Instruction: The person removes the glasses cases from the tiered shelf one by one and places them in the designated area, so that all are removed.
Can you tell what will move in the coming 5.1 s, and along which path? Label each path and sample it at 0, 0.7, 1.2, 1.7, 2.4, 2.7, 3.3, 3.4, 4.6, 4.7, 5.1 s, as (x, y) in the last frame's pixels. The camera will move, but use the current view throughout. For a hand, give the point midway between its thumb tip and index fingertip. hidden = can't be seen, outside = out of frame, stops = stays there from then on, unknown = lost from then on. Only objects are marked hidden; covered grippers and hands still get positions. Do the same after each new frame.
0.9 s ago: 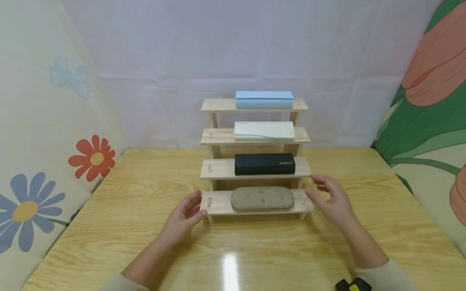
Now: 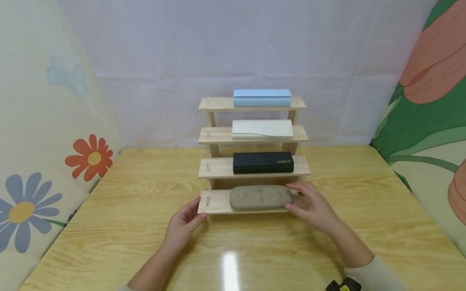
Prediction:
tan oval glasses case: (261, 197) (261, 197) (261, 197) (260, 197) (261, 197) (265, 196) (281, 189) (287, 186) (340, 170) (343, 170) (349, 174)
right hand: (271, 195) (258, 195) (252, 196) (249, 197) (250, 197) (255, 197) (272, 189) (277, 186) (330, 170) (332, 170) (338, 174)

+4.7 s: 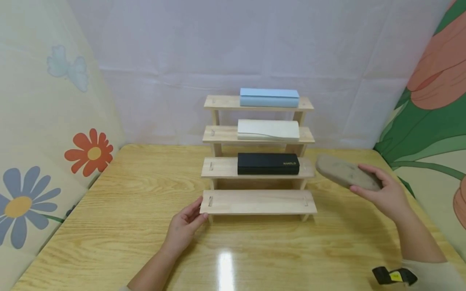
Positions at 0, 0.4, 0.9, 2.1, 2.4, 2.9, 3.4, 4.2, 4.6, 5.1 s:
tan oval glasses case: (349, 174) (354, 177) (358, 182) (358, 182) (359, 181) (359, 179) (360, 179) (362, 176) (362, 173) (362, 172)
right hand: (338, 173) (343, 178) (345, 182) unknown

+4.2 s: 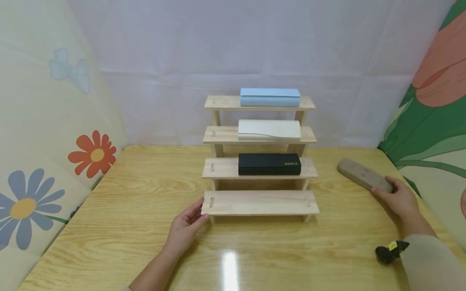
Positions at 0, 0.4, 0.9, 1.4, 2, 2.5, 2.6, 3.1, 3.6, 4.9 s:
right hand: (363, 180) (363, 177) (363, 175) (361, 172) (350, 166) (333, 162) (329, 161) (311, 161) (295, 162) (266, 161)

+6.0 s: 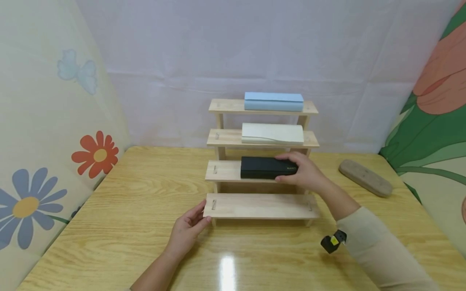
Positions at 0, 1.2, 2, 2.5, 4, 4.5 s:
black rectangular glasses case: (272, 167) (288, 167) (305, 166) (316, 167) (348, 170) (359, 173)
right hand: (260, 168) (276, 167) (294, 167) (305, 167) (336, 171) (347, 174)

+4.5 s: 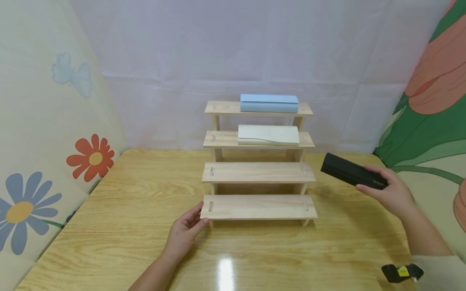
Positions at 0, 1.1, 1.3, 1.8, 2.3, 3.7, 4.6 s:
black rectangular glasses case: (354, 173) (362, 184) (362, 185) (360, 188) stops
right hand: (342, 174) (350, 186) (349, 187) (348, 189) (346, 190) (345, 192) (354, 194)

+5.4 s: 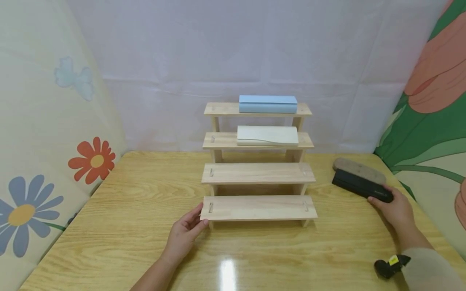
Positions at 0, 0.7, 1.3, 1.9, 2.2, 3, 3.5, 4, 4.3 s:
right hand: (360, 188) (363, 186) (360, 177) (341, 163) (335, 156) (313, 143) (300, 138) (287, 133) (281, 134)

